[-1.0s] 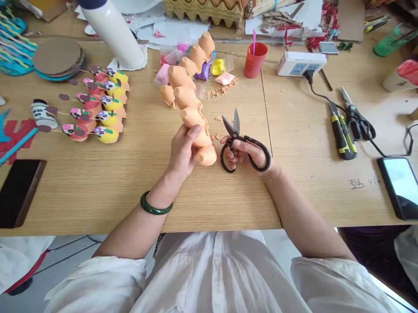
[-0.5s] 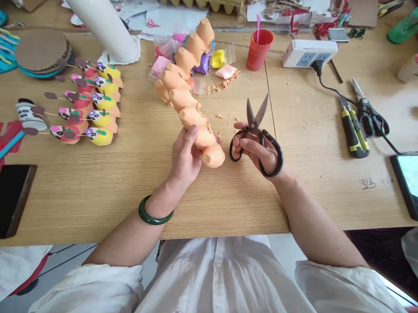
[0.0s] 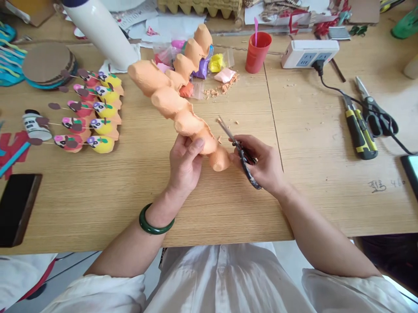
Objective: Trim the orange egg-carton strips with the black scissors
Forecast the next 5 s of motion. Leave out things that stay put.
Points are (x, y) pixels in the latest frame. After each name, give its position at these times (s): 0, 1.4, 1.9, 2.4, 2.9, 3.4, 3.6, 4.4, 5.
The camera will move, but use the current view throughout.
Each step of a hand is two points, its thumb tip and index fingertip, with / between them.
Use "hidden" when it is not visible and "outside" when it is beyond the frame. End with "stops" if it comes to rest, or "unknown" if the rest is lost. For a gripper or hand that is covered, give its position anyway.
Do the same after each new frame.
orange egg-carton strip: (185, 120) (188, 118) (189, 119) (192, 120) (196, 121) (191, 119) (190, 119) (196, 120) (191, 124)
black scissors with large loop handles: (237, 145) (231, 155) (231, 154) (233, 155) (233, 159) (233, 155) (234, 155) (235, 157) (238, 150)
left hand: (203, 137)/(201, 127) (210, 142)/(206, 133) (212, 143)/(206, 131) (219, 149)/(210, 127) (218, 148)/(212, 130) (217, 149)/(209, 126) (218, 151)/(210, 128) (212, 144)/(207, 127) (197, 132)/(202, 131)
right hand: (230, 155)/(228, 144) (237, 161)/(227, 145) (237, 161)/(230, 151) (238, 162)/(231, 151) (239, 166)/(233, 160) (236, 163)/(232, 156) (235, 161)/(231, 158) (231, 165)/(241, 173) (227, 158)/(226, 159)

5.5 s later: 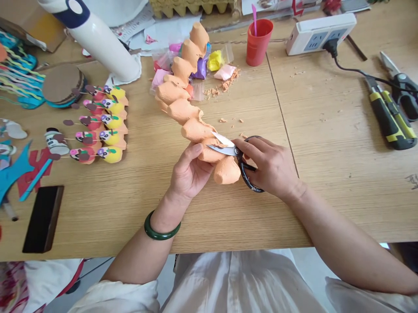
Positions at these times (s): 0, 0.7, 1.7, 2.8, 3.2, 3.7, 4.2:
orange egg-carton strip: (197, 130) (198, 130) (193, 128) (192, 129) (196, 131) (201, 136) (206, 142)
black scissors with large loop handles: (237, 152) (235, 158) (250, 144) (249, 141) (249, 139) (247, 142) (245, 143)
left hand: (201, 140)/(212, 139) (200, 139)/(209, 139) (199, 135)/(204, 130) (196, 135)/(197, 134) (192, 138)/(195, 137) (201, 143)/(198, 147) (196, 143)/(196, 145)
right hand: (242, 156)/(230, 144) (242, 161)/(231, 151) (233, 149)/(235, 146) (235, 150)/(233, 141) (233, 148)/(234, 142) (231, 148)/(233, 144) (230, 150)/(232, 146)

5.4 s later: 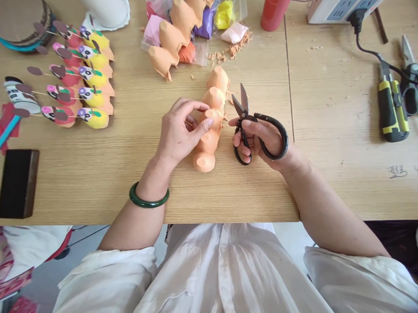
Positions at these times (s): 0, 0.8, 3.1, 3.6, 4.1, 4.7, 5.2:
orange egg-carton strip: (212, 120) (221, 122) hidden hidden (188, 88) (191, 86) (191, 94)
black scissors with large loop handles: (246, 118) (258, 112) (230, 147) stops
left hand: (213, 120)/(209, 112) (211, 112)/(213, 112) unknown
right hand: (236, 118)/(232, 126) (238, 125)/(243, 114) (221, 156)/(224, 164) (227, 152)/(229, 156) (218, 157)/(223, 153) (217, 155)/(228, 159) (218, 154)/(229, 165)

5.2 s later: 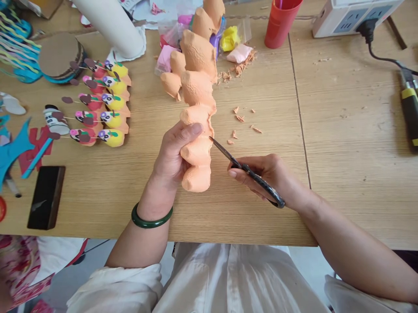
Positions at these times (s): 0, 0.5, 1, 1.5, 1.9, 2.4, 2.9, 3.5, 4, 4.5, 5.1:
orange egg-carton strip: (197, 118) (197, 122) (198, 123) (187, 112) (189, 113) (192, 114) (194, 114) (192, 111) (187, 109) (197, 112) (203, 112)
black scissors with large loop handles: (238, 164) (236, 162) (241, 162) (241, 152) (243, 154) (240, 157) (241, 159) (239, 163) (237, 162) (240, 162) (242, 160)
right hand: (225, 174)/(236, 183) (231, 165)/(230, 181) (240, 152)/(237, 182) (239, 138)/(226, 165) (234, 153)/(231, 164) (226, 162)/(236, 174) (227, 168)/(249, 178) (225, 171)/(236, 179) (224, 172)/(247, 185) (228, 172)/(233, 166) (230, 166)/(252, 181)

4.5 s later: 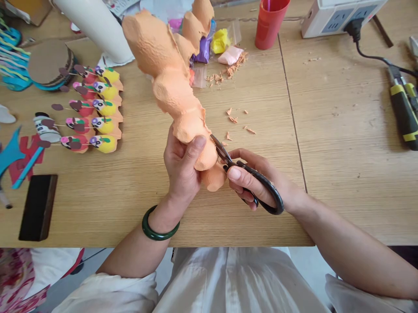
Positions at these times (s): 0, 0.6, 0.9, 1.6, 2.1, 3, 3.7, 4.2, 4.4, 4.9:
orange egg-carton strip: (186, 115) (192, 115) (194, 115) (193, 115) (199, 129) (206, 135) (196, 125) (176, 109) (177, 107) (180, 108)
black scissors with large loop handles: (232, 164) (234, 162) (236, 164) (235, 162) (244, 148) (235, 150) (253, 140) (237, 157) stops
left hand: (202, 139)/(198, 124) (216, 146)/(202, 124) (218, 150)/(202, 123) (216, 146)/(203, 127) (186, 117)/(212, 124) (196, 125)/(218, 117) (193, 122)/(206, 116) (195, 129)/(190, 118) (198, 133)/(188, 121) (208, 136)/(194, 125)
right hand: (218, 176)/(226, 168) (220, 169)/(245, 183) (221, 173)/(244, 185) (223, 160)/(234, 181) (231, 154)/(236, 157) (231, 158)/(230, 148) (234, 151)/(239, 141) (238, 168)/(231, 158) (239, 170)/(233, 168) (240, 167)/(237, 167)

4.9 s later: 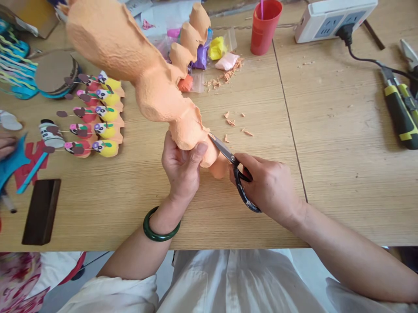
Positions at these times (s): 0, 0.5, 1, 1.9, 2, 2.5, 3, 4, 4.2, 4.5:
orange egg-carton strip: (178, 113) (177, 113) (180, 115) (178, 119) (178, 118) (182, 120) (184, 117) (206, 135) (207, 135) (207, 138)
black scissors with large loop handles: (234, 162) (235, 161) (239, 163) (233, 158) (233, 158) (234, 159) (239, 148) stops
left hand: (205, 139)/(192, 129) (206, 138)/(193, 128) (194, 136)/(193, 126) (195, 130)/(194, 126) (196, 131)/(193, 127) (198, 131)/(198, 128) (201, 132)/(199, 127) (209, 133)/(217, 137) (209, 132)/(217, 138) (208, 132)/(216, 140)
right hand: (238, 169)/(235, 168) (235, 166)/(234, 165) (231, 165)/(245, 177) (241, 167)/(230, 155) (240, 165)/(229, 154) (241, 167)/(233, 166) (240, 163)/(235, 150) (244, 151)/(234, 142) (244, 149)/(233, 142) (244, 153)/(236, 145)

